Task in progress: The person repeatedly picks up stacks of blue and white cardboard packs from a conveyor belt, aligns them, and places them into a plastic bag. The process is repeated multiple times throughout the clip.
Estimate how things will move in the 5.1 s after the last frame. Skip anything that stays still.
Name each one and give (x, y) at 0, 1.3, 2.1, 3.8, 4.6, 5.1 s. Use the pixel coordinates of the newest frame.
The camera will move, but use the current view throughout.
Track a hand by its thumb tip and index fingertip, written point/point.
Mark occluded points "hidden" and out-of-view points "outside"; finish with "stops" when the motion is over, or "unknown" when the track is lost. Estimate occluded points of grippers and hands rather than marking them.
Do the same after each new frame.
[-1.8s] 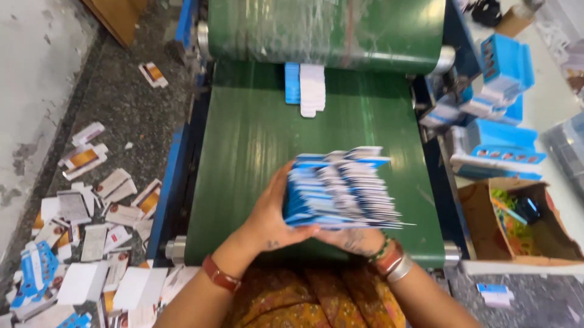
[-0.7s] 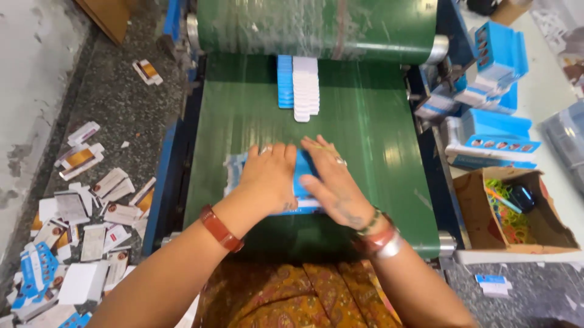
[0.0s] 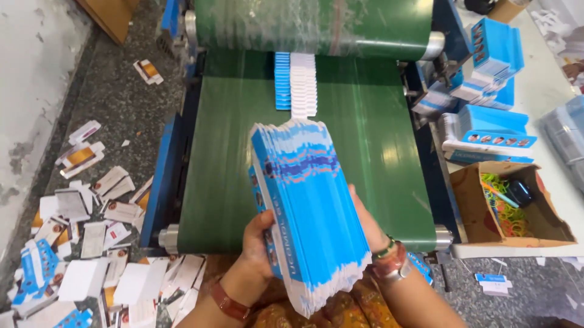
stack of blue and white cartons: (308, 211) (261, 168) (298, 177) outside (572, 207) (572, 207)
left hand: (269, 213)/(304, 206) (236, 186)/(257, 165) (307, 216)/(297, 135) (323, 213)/(300, 171) (315, 217)/(291, 177) (276, 206)/(272, 197)
right hand: (350, 178)/(313, 186) (339, 262)/(337, 233) (361, 211)/(383, 156) outside (493, 207)/(498, 205) (506, 200)/(513, 199)

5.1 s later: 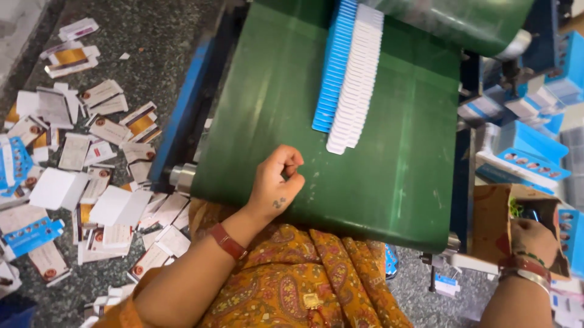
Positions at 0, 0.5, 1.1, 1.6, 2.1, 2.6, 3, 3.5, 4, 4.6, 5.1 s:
stack of blue and white cartons: (349, 77) (349, 77) (349, 77) (349, 77) (349, 77) (349, 77) (357, 72) (355, 81) (354, 92) (351, 97) (353, 93)
left hand: (299, 174)/(298, 163) (313, 182)/(320, 162) (297, 212)/(319, 178) (333, 217)/(332, 180) (289, 181)/(289, 149) (299, 154)/(296, 132) (341, 74)/(341, 73) (339, 94)/(325, 68) (340, 101)/(327, 76) (335, 109)/(322, 83) (333, 116)/(317, 87)
right hand: (513, 221)/(519, 222) (507, 193)/(510, 171) (344, 225)/(340, 184) (335, 241)/(329, 195) (409, 251)/(406, 254) (379, 169)/(375, 153) (381, 87)/(360, 83) (375, 97)/(366, 86) (372, 104)/(368, 93) (368, 111)/(364, 100) (368, 121)/(363, 108)

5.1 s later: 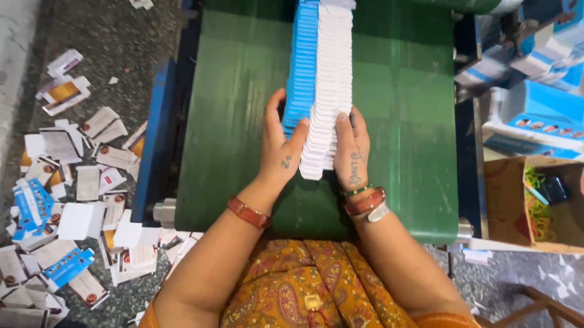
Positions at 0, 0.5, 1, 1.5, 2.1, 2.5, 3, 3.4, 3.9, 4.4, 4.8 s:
stack of blue and white cartons: (320, 91) (314, 70) (330, 50) (325, 91) (337, 210) (346, 170) (301, 163) (299, 165) (290, 162) (324, 217) (332, 217)
left hand: (304, 119)/(283, 90) (275, 79)/(273, 74) outside/(299, 9) (317, 53)/(296, 48) (326, 231)/(309, 166) (328, 224)/(280, 125) (300, 180)/(324, 115) (299, 185)/(317, 97) (289, 180)/(293, 132) (289, 231)/(323, 209) (304, 246)/(300, 179)
right hand: (343, 117)/(338, 102) (357, 80)/(326, 83) outside/(322, 7) (344, 56)/(327, 61) (346, 214)/(329, 190) (350, 181)/(325, 157) (418, 166)/(442, 130) (360, 161)/(368, 96) (377, 159)/(386, 114) (377, 180)/(342, 178) (501, 171)/(441, 171)

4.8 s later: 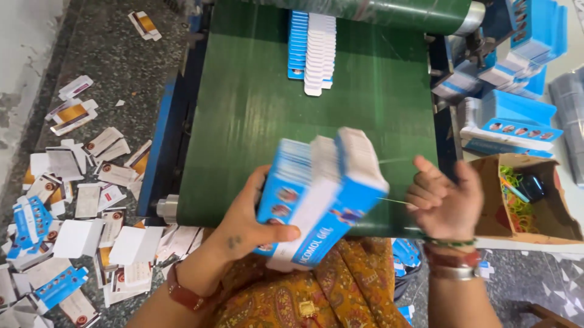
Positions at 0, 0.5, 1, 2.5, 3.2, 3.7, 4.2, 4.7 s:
stack of blue and white cartons: (319, 199) (326, 171) (247, 141) (355, 199) outside outside stops
yellow-green rubber band: (394, 191) (330, 231) (325, 215) hidden hidden hidden hidden hidden
left hand: (295, 228)/(290, 171) (307, 215)/(277, 156) (211, 167)/(242, 139) (325, 242)/(308, 163) (313, 208)/(312, 163) (315, 202)/(308, 174) (312, 208)/(304, 179) (316, 217)/(305, 178)
right hand: (473, 158)/(420, 161) outside/(333, 245) (336, 243)/(331, 208) (365, 239)/(391, 176) (580, 254)/outside (521, 212)/(531, 208) (538, 208)/(536, 197) (358, 192)/(360, 187)

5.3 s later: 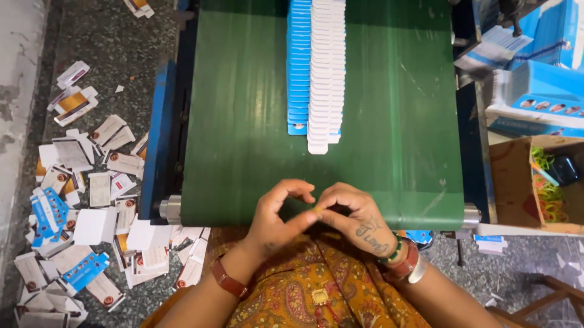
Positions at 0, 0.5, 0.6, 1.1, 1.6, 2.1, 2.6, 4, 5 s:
stack of blue and white cartons: (316, 73) (316, 73) (316, 73) (316, 73) (313, 37) (314, 51) (315, 55) (314, 67) (314, 76)
yellow-green rubber band: (317, 210) (304, 198) (318, 202) hidden hidden hidden hidden hidden hidden
left hand: (312, 212)/(309, 198) (268, 181)/(264, 180) (274, 183)/(273, 176) (277, 130)/(272, 107) (307, 58)/(296, 43) (310, 77)/(289, 46) (308, 89)/(287, 58) (307, 112)/(285, 82) (308, 128)/(286, 97)
right hand: (318, 216)/(320, 212) (367, 239)/(371, 240) (376, 236)/(372, 241) (372, 131)/(361, 122) (339, 51)/(334, 48) (341, 74)/(339, 67) (340, 84)/(341, 75) (339, 108)/(341, 94) (339, 125)/(342, 108)

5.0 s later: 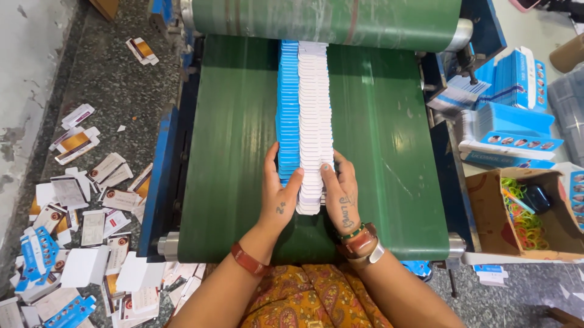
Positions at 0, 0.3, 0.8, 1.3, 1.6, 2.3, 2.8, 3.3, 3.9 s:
stack of blue and white cartons: (304, 126) (304, 126) (306, 131) (308, 100) (314, 113) (321, 153) (342, 199) (335, 156) (312, 156)
left hand: (299, 169)/(279, 143) (300, 173)/(279, 147) (299, 175)/(280, 152) (293, 71)/(278, 71) (292, 54)/(304, 64) (301, 115)/(293, 113) (313, 218)/(301, 176) (325, 211)/(271, 126) (302, 183)/(316, 114)
right hand: (327, 167)/(329, 152) (326, 171)/(329, 155) (335, 168)/(330, 155) (342, 65)/(306, 73) (324, 55)/(309, 65) (341, 132)/(346, 124) (351, 210)/(327, 195) (345, 172)/(308, 157) (420, 166)/(435, 132)

